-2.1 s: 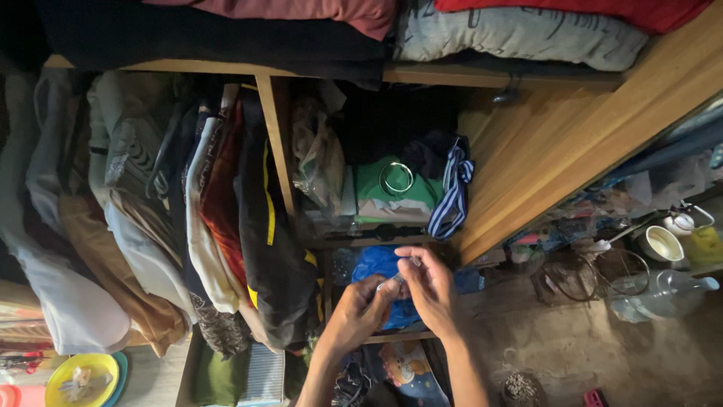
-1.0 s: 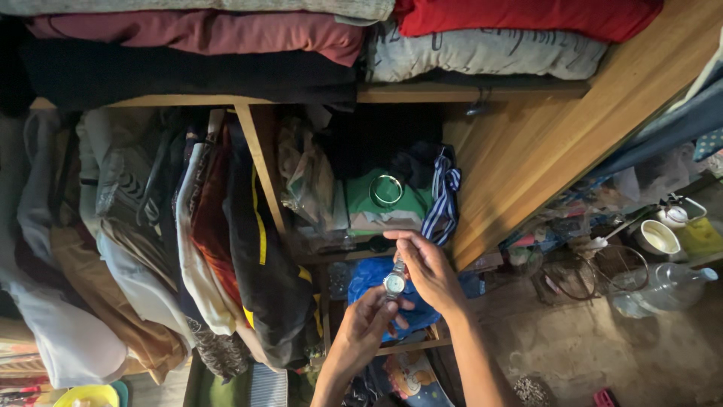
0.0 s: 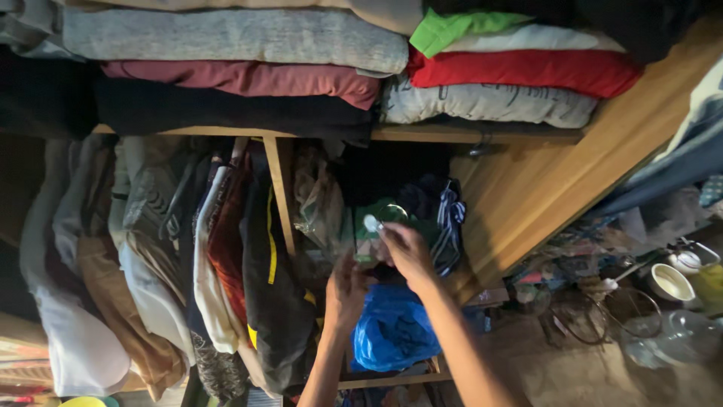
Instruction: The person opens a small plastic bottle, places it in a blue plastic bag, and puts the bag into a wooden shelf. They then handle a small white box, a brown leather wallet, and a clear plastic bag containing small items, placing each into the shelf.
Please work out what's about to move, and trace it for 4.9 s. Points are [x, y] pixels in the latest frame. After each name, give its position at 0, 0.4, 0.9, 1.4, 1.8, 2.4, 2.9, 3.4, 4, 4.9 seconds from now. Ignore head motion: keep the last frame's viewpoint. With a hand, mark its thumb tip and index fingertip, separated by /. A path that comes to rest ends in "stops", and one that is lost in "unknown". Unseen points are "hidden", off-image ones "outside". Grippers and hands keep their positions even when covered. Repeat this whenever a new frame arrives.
silver wristwatch: [372, 224] [353, 240] stops
blue plastic bag: [393, 328] [393, 328] [393, 328] [379, 309] [376, 314] [394, 329] [394, 329] [394, 329] [394, 329] [380, 300]
small dark wristwatch: hidden hidden hidden hidden hidden [395, 306] [402, 313] [408, 314] [400, 310] [412, 308]
left hand: [357, 268]/[352, 251] [345, 278]/[347, 260] [382, 319]/[382, 308] [360, 340]/[354, 296] [354, 340]/[352, 300] [389, 305]/[389, 298] [385, 300]/[390, 324] [395, 310]/[395, 303] [393, 312]/[398, 299] [349, 321]/[339, 303]
right hand: [382, 231]/[376, 228] [361, 248]/[360, 238] [401, 316]/[394, 313] [391, 321]/[378, 310] [382, 320]/[383, 315] [406, 303]/[401, 298] [422, 286]/[412, 297] [414, 317]/[416, 303] [414, 312]/[418, 289] [420, 305]/[424, 302]

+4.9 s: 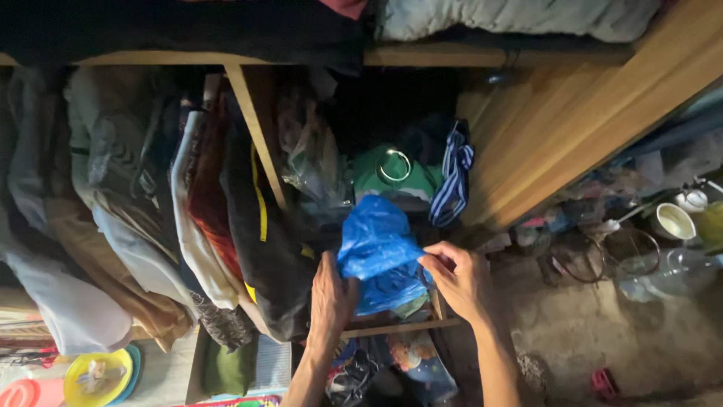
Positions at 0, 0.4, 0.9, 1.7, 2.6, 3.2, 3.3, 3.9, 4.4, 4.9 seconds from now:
blue plastic bag: [380, 254] [379, 259] [372, 233] [460, 132] [448, 125] [458, 140] [456, 142] [449, 146] [454, 149] [452, 162]
small dark wristwatch: [414, 263] [419, 262] [447, 250] [490, 230] hidden hidden hidden [486, 235] [478, 232] [469, 228]
left hand: [348, 275]/[337, 258] [357, 276]/[344, 258] [328, 241]/[331, 229] [460, 176]/[459, 157] [418, 188]/[415, 169] [412, 202]/[409, 185] [416, 204]/[409, 183] [457, 185]/[464, 169] [454, 190]/[468, 174] [449, 206]/[422, 167]
right hand: [422, 258]/[426, 255] [412, 238]/[415, 243] [415, 281]/[433, 230] [501, 222]/[508, 203] [470, 154]/[475, 129] [473, 187]/[479, 170] [471, 193]/[479, 175] [486, 251]/[491, 233] [483, 238]/[485, 223] [470, 228]/[488, 211]

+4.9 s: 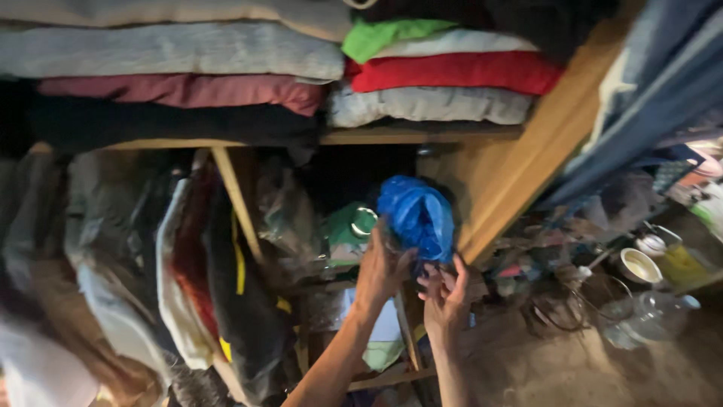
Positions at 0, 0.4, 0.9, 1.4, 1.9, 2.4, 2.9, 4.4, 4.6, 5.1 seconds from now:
blue plastic bag: [417, 216] [420, 212] [342, 187] [346, 175] stops
small dark wristwatch: [433, 272] hidden hidden hidden [361, 257] [329, 237] [327, 230] stops
light green cloth: [383, 355] [383, 355] [383, 355] [383, 355] [383, 355] [383, 355] [383, 355] [362, 318] [362, 317] [369, 305]
left hand: [412, 253]/[386, 220] [393, 232]/[398, 218] [311, 239]/[303, 231] [338, 243]/[326, 232] [328, 276]/[318, 275] [319, 279]/[318, 267] [320, 305]/[318, 296] [336, 305]/[342, 308] [330, 301]/[336, 309] [337, 308]/[343, 306]
right hand: [435, 273]/[451, 258] [435, 263]/[433, 252] [367, 221]/[362, 208] [374, 212]/[365, 198] [367, 256]/[367, 250] [336, 243]/[342, 231] [393, 281]/[391, 274] [378, 323]/[381, 330] [381, 327]/[387, 335] [395, 303]/[396, 304]

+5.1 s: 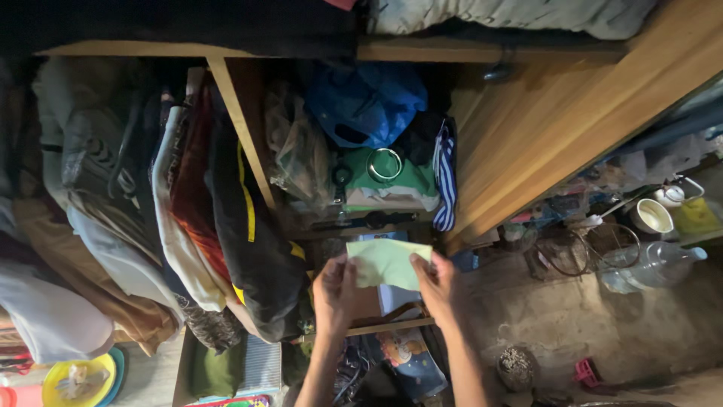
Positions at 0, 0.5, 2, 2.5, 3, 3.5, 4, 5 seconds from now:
light green cloth: [387, 262] [397, 266] [423, 219] stops
small metal ring: hidden hidden hidden hidden hidden [374, 256] [414, 258] [379, 259]
left hand: [353, 264]/[359, 261] [379, 269]/[373, 263] [409, 226]/[411, 219] [344, 264]/[343, 251] [338, 277]/[337, 269] [342, 279]/[343, 268] [412, 272]/[413, 258] [382, 257]/[384, 249]
right hand: [412, 258]/[412, 257] [410, 267]/[403, 259] [419, 257]/[423, 223] [415, 264]/[411, 243] [369, 270]/[366, 261] [383, 255]/[378, 255] [423, 264]/[422, 255] [406, 272]/[410, 256]

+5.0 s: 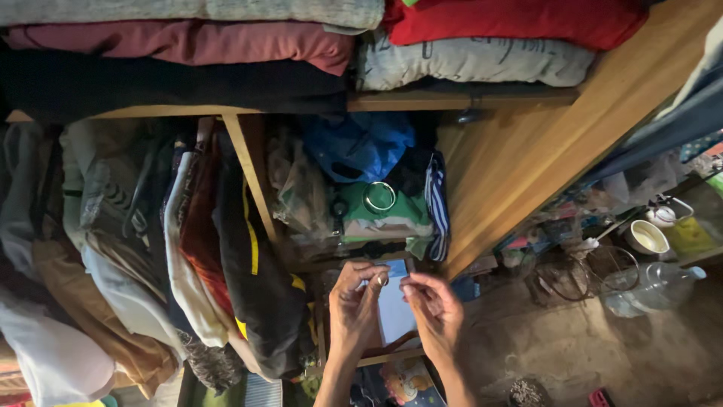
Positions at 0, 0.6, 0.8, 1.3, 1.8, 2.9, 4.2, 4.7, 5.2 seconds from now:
small metal ring: [382, 279] [397, 283] [389, 293] [389, 252] [388, 248] hidden hidden hidden hidden
brown leather wallet: [360, 326] [360, 326] [360, 326] [360, 326] [360, 326] [363, 316] [378, 289] [383, 289] [373, 291]
left hand: [384, 277]/[386, 270] [392, 289]/[392, 283] [379, 294]/[381, 288] [345, 297]/[343, 290] [343, 299]/[340, 293] [333, 299]/[337, 290] [361, 298]/[366, 282] [363, 289]/[372, 286] [360, 289]/[366, 291]
right hand: [408, 292]/[411, 277] [404, 291]/[401, 284] [395, 298]/[392, 295] [389, 256]/[387, 255] [385, 258]/[388, 245] [373, 301]/[381, 284] [394, 283]/[392, 257] [393, 293]/[389, 264] [415, 258]/[445, 231]

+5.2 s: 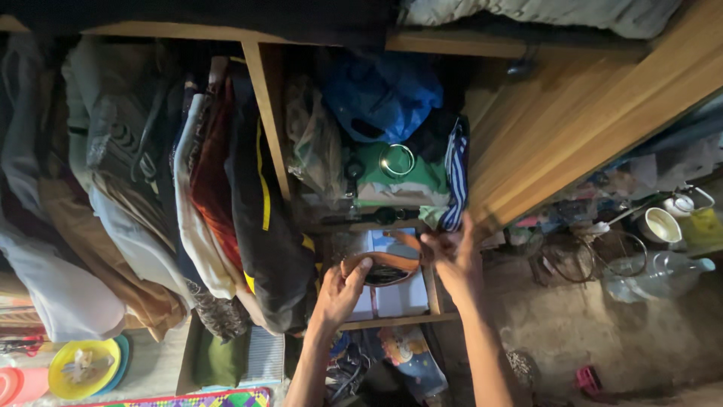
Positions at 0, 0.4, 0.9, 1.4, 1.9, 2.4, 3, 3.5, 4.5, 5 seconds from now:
brown leather wallet: [381, 267] [373, 264] [370, 263] [378, 260] [378, 251] [369, 266] [371, 237] [368, 241] [359, 235] [378, 246]
left hand: [366, 263]/[372, 266] [371, 260]/[358, 260] [358, 274]/[362, 246] [368, 263]/[369, 242] [366, 271]/[355, 228] [365, 264]/[363, 260] [369, 255]/[370, 233] [376, 265]/[375, 266] [351, 255]/[353, 235] [367, 251]/[363, 215]
right hand: [427, 237]/[461, 211] [392, 265]/[398, 268] [392, 257]/[387, 248] [390, 264]/[394, 256] [399, 252]/[389, 235] [384, 254]/[365, 246] [382, 246]/[386, 225] [386, 249]/[384, 227] [389, 241]/[388, 230] [388, 235]/[376, 230]

